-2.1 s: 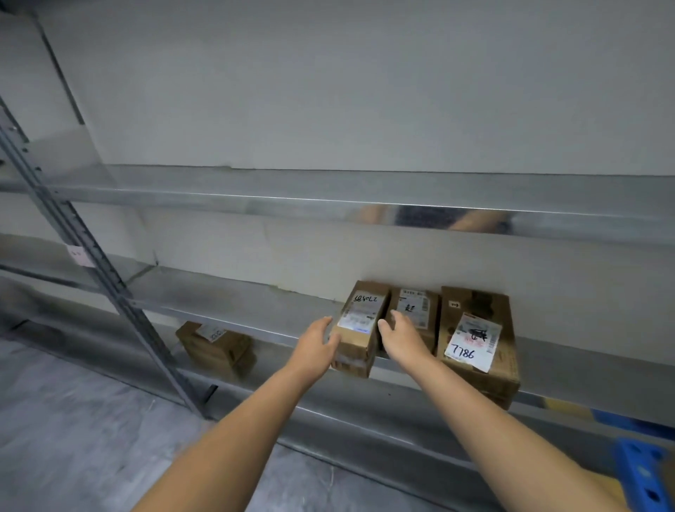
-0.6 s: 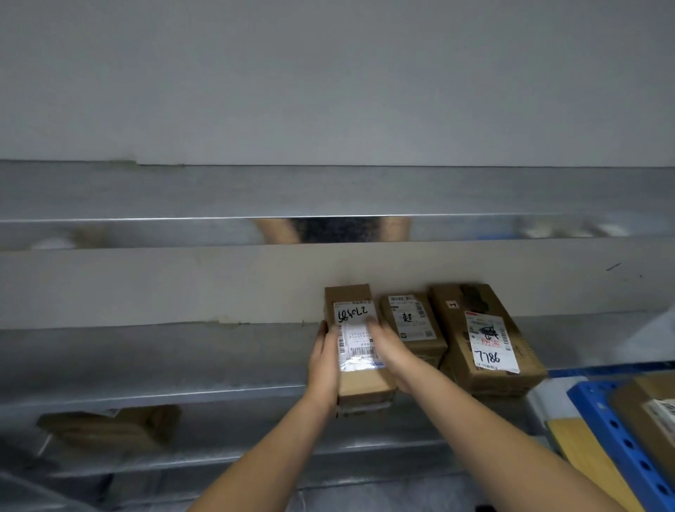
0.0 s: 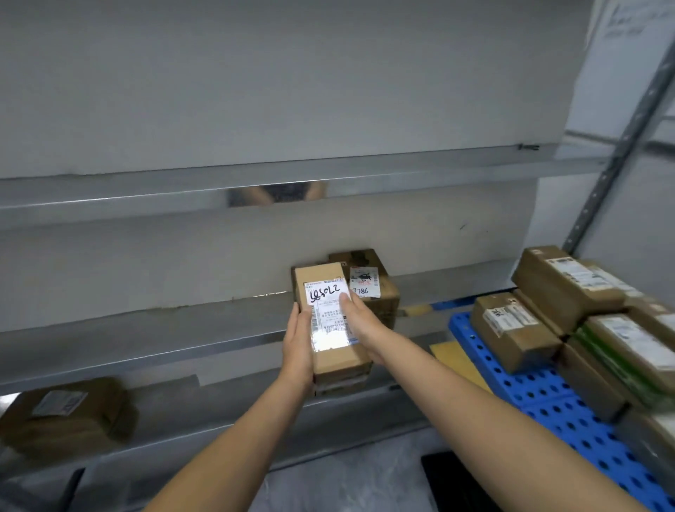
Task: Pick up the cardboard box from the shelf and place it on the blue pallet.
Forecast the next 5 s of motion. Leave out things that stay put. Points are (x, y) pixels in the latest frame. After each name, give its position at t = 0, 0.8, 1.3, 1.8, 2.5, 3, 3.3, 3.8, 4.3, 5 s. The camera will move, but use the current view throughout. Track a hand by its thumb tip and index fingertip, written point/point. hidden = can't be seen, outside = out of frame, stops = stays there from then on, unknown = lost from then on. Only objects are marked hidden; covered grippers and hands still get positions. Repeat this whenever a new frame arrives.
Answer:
long narrow cardboard box with white label: (330, 325) outside outside outside outside outside outside outside stops
left hand: (310, 309)/(307, 301) outside outside outside outside outside outside outside/(657, 374) (430, 438)/(387, 415) (318, 335)/(296, 308)
right hand: (343, 295)/(337, 289) outside outside outside outside outside outside outside (476, 389)/(454, 357) (335, 311)/(335, 292)

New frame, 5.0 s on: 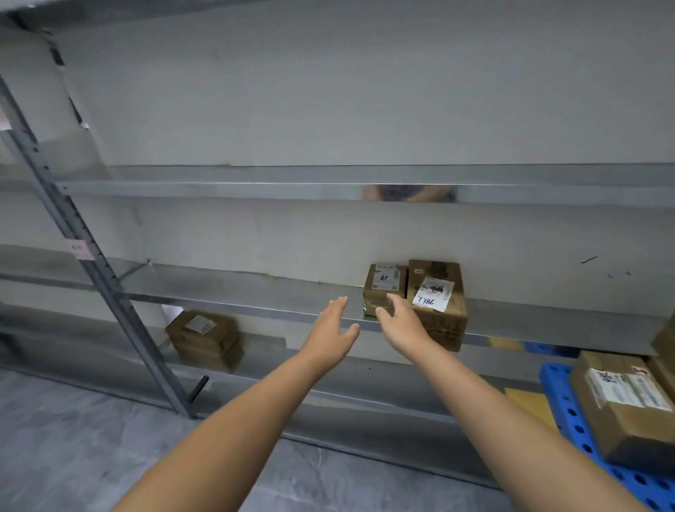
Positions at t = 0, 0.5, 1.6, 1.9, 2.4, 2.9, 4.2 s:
small cardboard box with white label: (385, 287) (385, 287) (377, 286) (362, 287) (384, 317) (422, 367) outside
left hand: (355, 323)/(345, 295) (359, 297)/(353, 274) (368, 281)/(372, 284) (350, 288)/(356, 291) (367, 316)/(374, 313) (399, 357)/(411, 354) outside
right hand: (377, 306)/(387, 292) (377, 291)/(391, 282) (385, 280)/(394, 279) (371, 287)/(375, 283) (401, 318)/(407, 304) (448, 374)/(456, 352) outside

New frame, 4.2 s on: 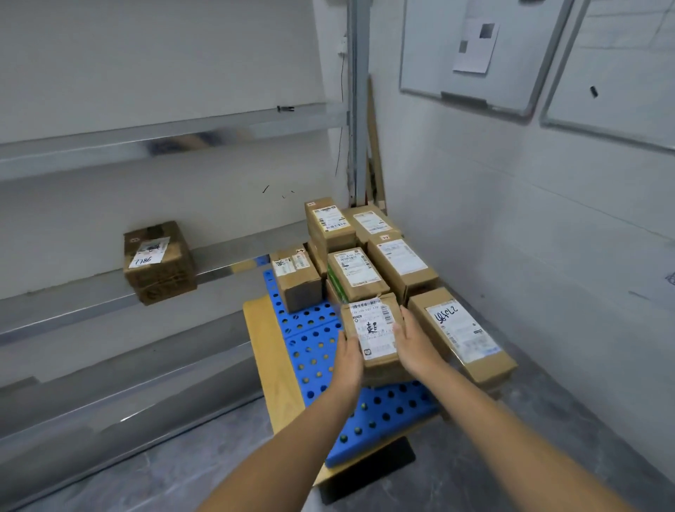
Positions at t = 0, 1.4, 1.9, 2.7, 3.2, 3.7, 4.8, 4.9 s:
small cardboard box with white label: (376, 336) hidden (373, 307) stops
large cardboard box labeled 7786: (158, 261) (158, 261) (158, 261) (157, 258) (164, 263) (153, 262) (208, 252) (224, 250)
left hand: (354, 325)/(358, 323) (189, 303)/(174, 280) (87, 279)/(84, 260) (117, 251)/(108, 252) (133, 247)/(140, 253) (113, 248)/(125, 250) (155, 234)/(174, 237) (175, 232)/(191, 235)
right hand: (394, 321)/(393, 305) (222, 269)/(228, 247) (106, 250)/(124, 248) (155, 236)/(164, 234) (165, 237)/(164, 244) (149, 231)/(164, 241) (201, 212)/(221, 222) (220, 210)/(239, 220)

